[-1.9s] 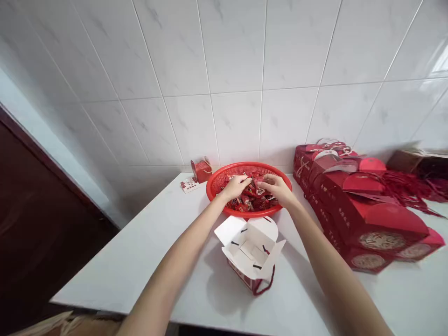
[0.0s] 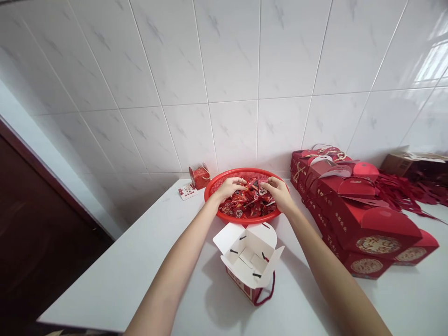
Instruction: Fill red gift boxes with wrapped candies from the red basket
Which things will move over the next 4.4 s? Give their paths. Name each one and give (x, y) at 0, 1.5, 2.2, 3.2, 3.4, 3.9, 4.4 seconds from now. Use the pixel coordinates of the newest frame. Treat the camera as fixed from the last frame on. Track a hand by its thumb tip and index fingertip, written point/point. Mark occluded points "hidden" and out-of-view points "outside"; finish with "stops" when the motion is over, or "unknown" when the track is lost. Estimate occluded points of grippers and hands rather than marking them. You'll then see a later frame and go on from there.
left hand: (246, 189)/(247, 186) (241, 192)/(246, 186) (230, 184)/(240, 176) (249, 186)/(248, 183) (250, 185)/(250, 187) (248, 221)/(247, 217) (253, 194)/(246, 198)
right hand: (258, 181)/(266, 187) (258, 183)/(266, 186) (254, 186)/(256, 186) (251, 188)/(254, 187) (254, 185)/(257, 184) (257, 183)/(259, 183) (260, 180)/(262, 181)

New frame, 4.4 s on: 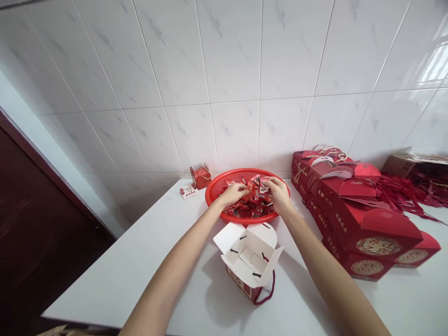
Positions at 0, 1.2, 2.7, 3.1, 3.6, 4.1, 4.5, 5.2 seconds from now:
red gift box with cord handles: (250, 268) (250, 268) (250, 268) (249, 263) (263, 284) (266, 285) (265, 282) (257, 270)
handful of red wrapped candies: (261, 188) (260, 185) (247, 263) (247, 263) hidden hidden hidden hidden
left hand: (254, 194)/(247, 198) (251, 191)/(254, 185) (237, 232)/(243, 230) (228, 239)/(231, 239) (259, 324)/(258, 270) (263, 294)/(260, 291) (259, 273)/(255, 256) (252, 259)/(248, 248)
right hand: (261, 180)/(263, 182) (263, 177)/(268, 177) (279, 257)/(267, 236) (269, 243)/(270, 226) (266, 251)/(265, 233) (267, 264)/(261, 252) (271, 267)/(260, 258) (275, 264)/(285, 268)

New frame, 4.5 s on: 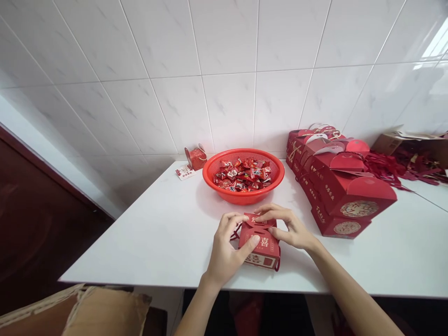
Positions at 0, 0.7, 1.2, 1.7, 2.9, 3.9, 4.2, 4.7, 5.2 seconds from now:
red gift box with cord handles: (260, 243) (252, 235) (258, 234) (271, 238) (267, 241) outside (404, 167) (382, 165) (385, 164)
left hand: (255, 235)/(251, 222) (248, 225)/(244, 217) (239, 222)/(237, 214) (246, 235)/(248, 218) (261, 226)/(269, 220) (272, 254)/(276, 261) (276, 265)/(283, 273) stops
right hand: (265, 229)/(255, 224) (269, 227)/(277, 231) (277, 212)/(271, 203) (275, 226)/(271, 201) (268, 224)/(264, 230) outside outside (404, 144)/(408, 149) (370, 173)/(368, 180)

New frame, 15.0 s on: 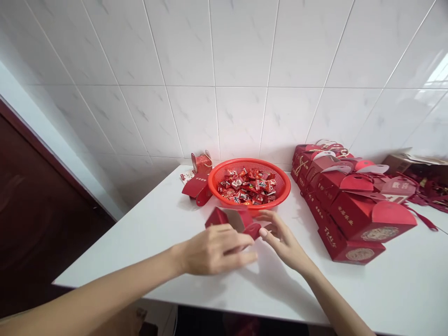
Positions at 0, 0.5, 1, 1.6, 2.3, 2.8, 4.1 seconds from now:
red gift box with rounded flaps and gold emblem: (232, 227) (228, 244) (215, 274) (211, 276) (220, 255) (228, 260) (238, 241)
left hand: (238, 250)/(255, 255) (233, 248)/(247, 244) (223, 262)/(246, 230) (207, 256)/(227, 258) (217, 224)/(225, 225) (229, 256)/(231, 215) (238, 248)/(228, 215)
right hand: (261, 227)/(256, 216) (242, 241)/(240, 231) (231, 252)/(228, 223) (240, 247)/(231, 248) (238, 227)/(238, 223) (231, 258)/(233, 217) (264, 219)/(262, 227)

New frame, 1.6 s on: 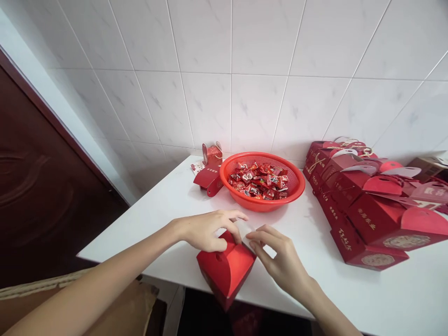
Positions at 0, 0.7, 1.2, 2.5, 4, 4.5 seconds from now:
red gift box with rounded flaps and gold emblem: (227, 266) (235, 246) (242, 252) (252, 234) (259, 221) (259, 221)
left hand: (219, 245)/(239, 249) (229, 215)/(237, 217) (242, 247)/(243, 208) (250, 241)/(239, 207) (248, 206)/(253, 195) (253, 201)/(262, 190)
right hand: (254, 240)/(244, 240) (250, 220)/(250, 216) (241, 250)/(245, 210) (277, 214)/(274, 222) (276, 200)/(271, 200) (275, 200)/(272, 200)

